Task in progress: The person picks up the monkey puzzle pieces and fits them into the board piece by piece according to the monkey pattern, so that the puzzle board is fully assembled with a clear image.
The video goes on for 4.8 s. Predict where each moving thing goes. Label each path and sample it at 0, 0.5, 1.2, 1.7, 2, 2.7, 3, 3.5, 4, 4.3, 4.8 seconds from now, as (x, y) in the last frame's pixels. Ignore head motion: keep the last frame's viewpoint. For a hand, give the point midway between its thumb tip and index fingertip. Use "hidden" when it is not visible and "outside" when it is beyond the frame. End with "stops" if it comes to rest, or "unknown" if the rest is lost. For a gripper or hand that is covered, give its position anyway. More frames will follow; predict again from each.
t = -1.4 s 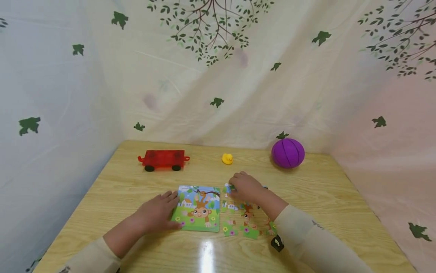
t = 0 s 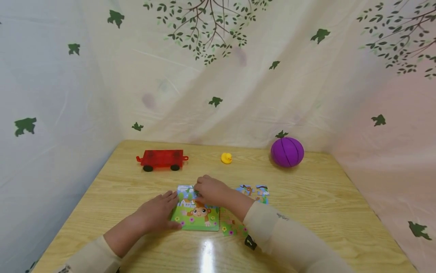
puzzle piece with branch and monkey tail: (244, 190) (244, 190) (244, 190) (244, 190) (244, 190) (244, 188) (243, 188) (232, 187) (209, 190) (199, 191) (198, 190)
right hand: (197, 196) (190, 196) (187, 196) (213, 177) (238, 177) (245, 190) (245, 191) (233, 184) (207, 189) (200, 189) (198, 193)

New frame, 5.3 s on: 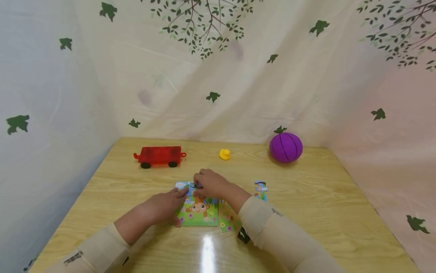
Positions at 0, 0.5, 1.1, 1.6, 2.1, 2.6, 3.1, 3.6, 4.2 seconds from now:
puzzle corner piece with branch and sky: (260, 186) (260, 186) (260, 186) (260, 186) (259, 185) (248, 181) (213, 187) (211, 188) (209, 187)
right hand: (195, 190) (195, 191) (232, 180) (259, 185) (259, 185) (246, 179) (211, 184) (208, 191) (208, 196)

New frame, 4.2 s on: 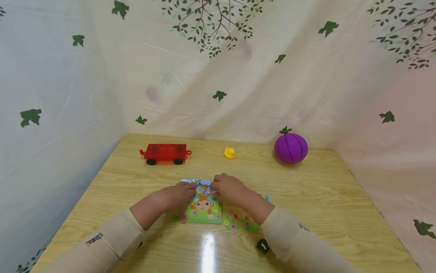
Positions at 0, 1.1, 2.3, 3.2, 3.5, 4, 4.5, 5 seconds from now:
puzzle piece with white fence: hidden hidden (231, 200) (202, 198) (190, 198) stops
right hand: (212, 194) (209, 200) (236, 205) (205, 201) (195, 200) (192, 199) (192, 201) (205, 197)

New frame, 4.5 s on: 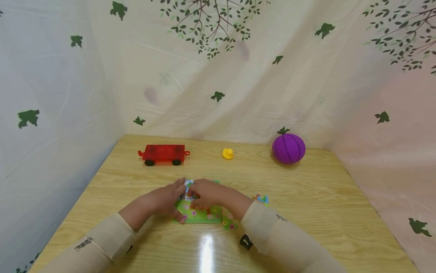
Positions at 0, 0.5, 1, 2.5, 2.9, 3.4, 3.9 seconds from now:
puzzle piece with monkey face: hidden hidden (248, 208) (237, 196) (216, 196) (201, 198) (200, 198)
right hand: (191, 202) (204, 197) (237, 191) (241, 196) (222, 196) (206, 200) (204, 199)

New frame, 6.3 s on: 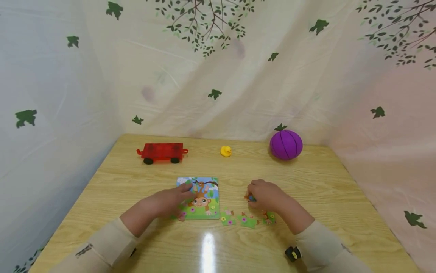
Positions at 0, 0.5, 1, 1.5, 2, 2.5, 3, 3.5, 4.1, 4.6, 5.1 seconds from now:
puzzle piece with monkey ear and tree: (251, 197) (232, 195) (207, 196) (204, 196) (204, 196) (205, 197) (211, 195) stops
green puzzle corner piece with flowers: (228, 219) (228, 219) (228, 219) (228, 219) (228, 219) (228, 219) (228, 219) (227, 217) (223, 214) (193, 206) (180, 210)
left hand: (191, 206) (192, 207) (191, 207) (191, 207) (190, 207) (190, 202) (186, 202) (186, 202) (183, 195) (180, 193) (184, 196)
right hand: (251, 200) (232, 196) (206, 198) (202, 198) (202, 197) (205, 199) (213, 199) (234, 220) (229, 216) (199, 207) (189, 208)

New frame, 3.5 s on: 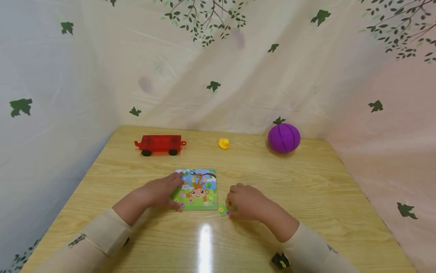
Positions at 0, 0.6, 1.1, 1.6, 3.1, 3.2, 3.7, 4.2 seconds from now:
green puzzle corner piece with flowers: (225, 209) (221, 206) (191, 199) (178, 202) stops
left hand: (184, 194) (181, 188) (179, 185) (182, 189) (181, 191) (181, 191) stops
right hand: (231, 212) (227, 208) (197, 199) (187, 201) (191, 204) (198, 199) (240, 205) (242, 211)

